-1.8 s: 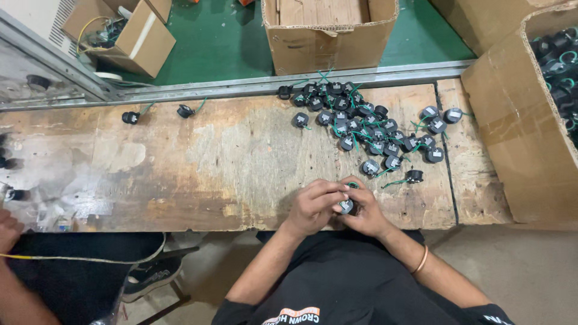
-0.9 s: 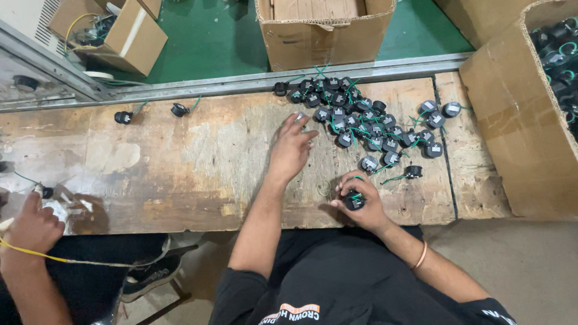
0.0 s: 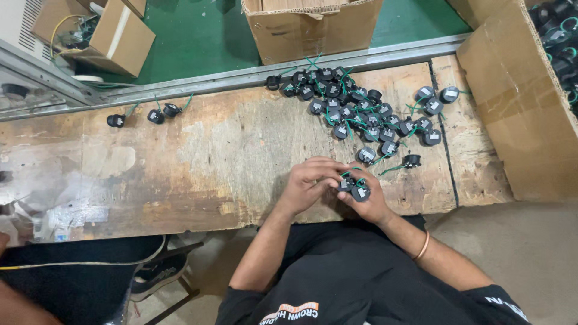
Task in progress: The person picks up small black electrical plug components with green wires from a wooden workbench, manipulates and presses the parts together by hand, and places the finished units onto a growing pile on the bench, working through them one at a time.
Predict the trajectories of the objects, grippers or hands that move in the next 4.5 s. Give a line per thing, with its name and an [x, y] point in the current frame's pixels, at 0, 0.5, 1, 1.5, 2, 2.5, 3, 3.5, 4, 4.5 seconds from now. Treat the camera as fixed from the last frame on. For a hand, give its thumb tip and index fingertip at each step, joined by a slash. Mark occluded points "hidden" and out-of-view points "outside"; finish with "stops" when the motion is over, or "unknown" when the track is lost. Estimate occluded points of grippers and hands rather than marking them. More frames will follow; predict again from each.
black plug component with green wire: [361, 192] [363, 191] [379, 181] [375, 178] [378, 182] [382, 176] [382, 176] [378, 180] [380, 185] [378, 190]
black plug component with green wire: [346, 184] [346, 185] [366, 172] [365, 168] [368, 171] [376, 167] [377, 166] [372, 168] [372, 174] [369, 179]
black plug component with green wire: [317, 106] [318, 106] [285, 125] [347, 175] [350, 179] [361, 176] [358, 166] hidden hidden hidden
black plug component with green wire: [333, 117] [333, 117] [333, 117] [333, 117] [333, 117] [329, 137] [317, 142] [350, 183] [351, 182] [350, 197]
black plug component with green wire: [340, 131] [340, 131] [340, 131] [340, 131] [340, 131] [336, 145] [339, 150] stops
left hand: [337, 184]/[336, 179] [320, 123]/[320, 108] [279, 104]/[278, 92] [336, 165]/[342, 160] [341, 152]/[329, 148] [327, 129]/[328, 115] [311, 139]/[317, 134] [347, 164]/[353, 159] [357, 180]/[341, 177] [328, 165]/[339, 159]
right hand: [338, 195]/[346, 171] [341, 196]/[343, 181] [363, 182]/[359, 163] [358, 180]/[357, 160] [359, 186]/[360, 164] [375, 180]/[366, 160] [372, 179]/[368, 156] [362, 186]/[364, 159] [360, 190]/[364, 166] [364, 196]/[359, 170]

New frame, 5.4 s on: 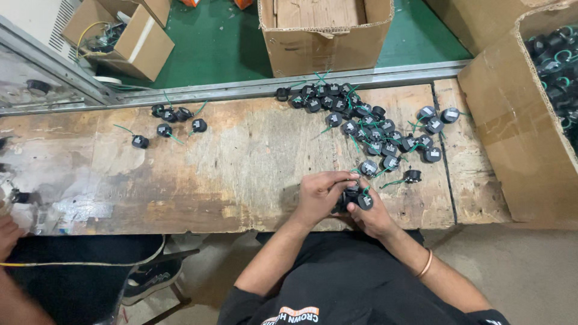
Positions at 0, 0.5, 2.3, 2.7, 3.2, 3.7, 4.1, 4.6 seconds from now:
pile of black plug components: [362, 121] [362, 121] [362, 121] [362, 121] [358, 119] [329, 114] stops
small cluster of black plug components: [437, 117] [437, 117] [437, 117] [437, 117] [437, 117] [437, 117] [405, 122] [361, 145]
black plug component with green wire: hidden hidden hidden hidden hidden [315, 178] [316, 177] [298, 175]
left hand: [348, 181]/[352, 176] [346, 201]/[344, 192] [308, 169]/[307, 166] [308, 170]/[306, 166] [310, 171]/[308, 167] [322, 181]/[318, 163] [329, 180]/[315, 157] [304, 168]/[290, 151]
right hand: [350, 205]/[348, 173] [347, 200]/[355, 168] outside/[575, 86] [401, 172]/[410, 157] [350, 179]/[392, 135] [389, 142]/[409, 114] [387, 120]/[396, 110] [359, 165]/[362, 151]

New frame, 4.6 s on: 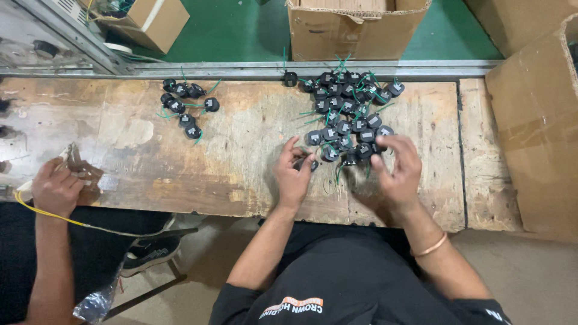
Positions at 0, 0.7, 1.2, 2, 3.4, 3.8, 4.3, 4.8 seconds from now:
black plug component with green wire: [307, 164] [354, 198] [356, 201] [351, 206] [354, 198] [354, 202] [357, 190] [364, 199]
black plug component with green wire: hidden hidden hidden hidden hidden [313, 159] [316, 164] [354, 196]
left hand: [313, 157]/[301, 140] [348, 196]/[350, 189] [322, 179]/[319, 175] [317, 154]/[312, 143] [315, 152]/[312, 138] [322, 157]/[323, 150] [330, 174]/[329, 169] [347, 199]/[354, 194]
right hand: [372, 160]/[377, 146] [345, 206]/[343, 195] [343, 208]/[347, 194] [343, 209]/[336, 198] [344, 203]/[345, 185] [346, 202]/[339, 199] [342, 202]/[347, 181] [343, 204]/[345, 190]

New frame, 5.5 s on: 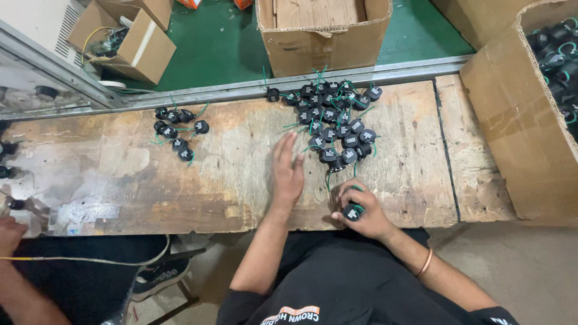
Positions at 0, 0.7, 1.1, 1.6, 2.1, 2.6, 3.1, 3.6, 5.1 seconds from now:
black plug component with green wire: [360, 205] [360, 207] [361, 210] [354, 220] [353, 222] [371, 196] [375, 194] [374, 197] hidden
black plug component with green wire: [328, 155] [296, 157] [340, 199] [334, 214] [334, 218] [356, 190] [364, 186] [363, 189] hidden
black plug component with green wire: [352, 212] [351, 198] [352, 201] hidden hidden hidden hidden hidden hidden
black plug component with green wire: [316, 143] [316, 143] [316, 143] [316, 143] [316, 143] [318, 147] [296, 159] [347, 201] [358, 191]
black plug component with green wire: hidden [336, 165] [336, 165] [336, 165] [336, 165] [336, 165] [336, 165] [336, 165] [275, 165]
left hand: [304, 156]/[301, 143] [293, 151]/[284, 144] [338, 187]/[338, 185] [331, 199]/[333, 197] [340, 213]/[327, 204] [325, 153]/[318, 143] [312, 162]/[306, 152] [343, 196]/[340, 190] [288, 163]/[281, 153]
right hand: [333, 216]/[346, 207] [338, 209]/[341, 192] [338, 214]/[340, 192] [337, 227]/[336, 205] [335, 227]/[332, 208] [356, 200]/[349, 182] [363, 196]/[355, 178] [356, 203]/[353, 182] [371, 196]/[364, 177]

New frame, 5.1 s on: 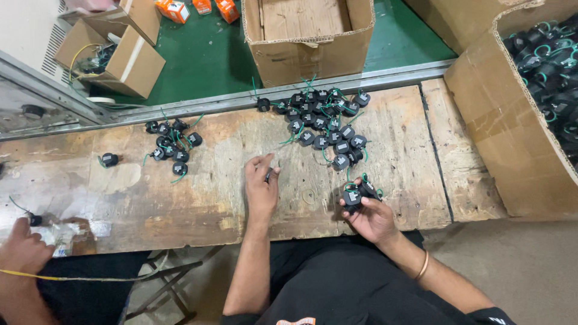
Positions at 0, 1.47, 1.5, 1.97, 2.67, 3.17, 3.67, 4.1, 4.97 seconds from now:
black plug component with green wire: [269, 174] [341, 205] [338, 206] [422, 213] hidden hidden hidden hidden hidden
black plug component with green wire: [295, 126] [295, 126] [295, 126] [295, 126] [263, 142] [344, 206] [346, 213] [344, 214] [347, 203]
black plug component with green wire: hidden hidden hidden [308, 143] [308, 143] [308, 143] [308, 143] [308, 143] [337, 188]
left hand: [282, 172]/[274, 162] [305, 144]/[295, 138] [308, 143]/[295, 132] [293, 139]/[285, 127] [262, 138]/[260, 131] [340, 191]/[346, 186] [348, 209]/[334, 202] [298, 150]/[288, 141] [323, 171]/[320, 161]
right hand: [365, 200]/[357, 181] [348, 210]/[352, 188] [345, 211]/[350, 189] [402, 198]/[418, 194] [381, 181]/[384, 164] [339, 216]/[338, 203] [335, 224]/[336, 214] [335, 218]/[329, 203] [335, 212]/[338, 179]

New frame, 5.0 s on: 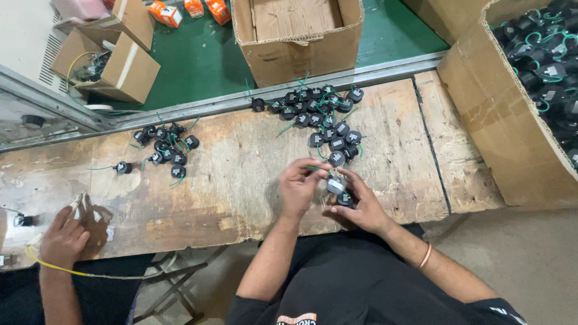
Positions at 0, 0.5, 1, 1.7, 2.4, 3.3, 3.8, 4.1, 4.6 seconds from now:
black plug component with green wire: [335, 184] [342, 193] [343, 206] [348, 200] [355, 193] hidden hidden hidden hidden
black plug component with green wire: [337, 158] [337, 158] [337, 158] [337, 158] [328, 168] [350, 206] [352, 220] [354, 209] [367, 199]
black plug component with green wire: [316, 140] [316, 140] [314, 145] [311, 153] [312, 153] [312, 153] [312, 153] [312, 153] [336, 196]
left hand: [320, 168]/[317, 159] [342, 198]/[337, 190] [327, 155]/[323, 140] [316, 167]/[310, 156] [308, 172]/[304, 166] [342, 204]/[344, 194] [356, 210]/[351, 200] [304, 149]/[295, 139] [334, 177]/[333, 168]
right hand: [334, 208]/[336, 176] [338, 203]/[336, 184] [335, 214]/[331, 198] [336, 205]/[332, 201] [344, 196]/[342, 188] [336, 220]/[338, 184] [353, 238]/[330, 205] [351, 225]/[346, 201] [347, 209]/[354, 186]

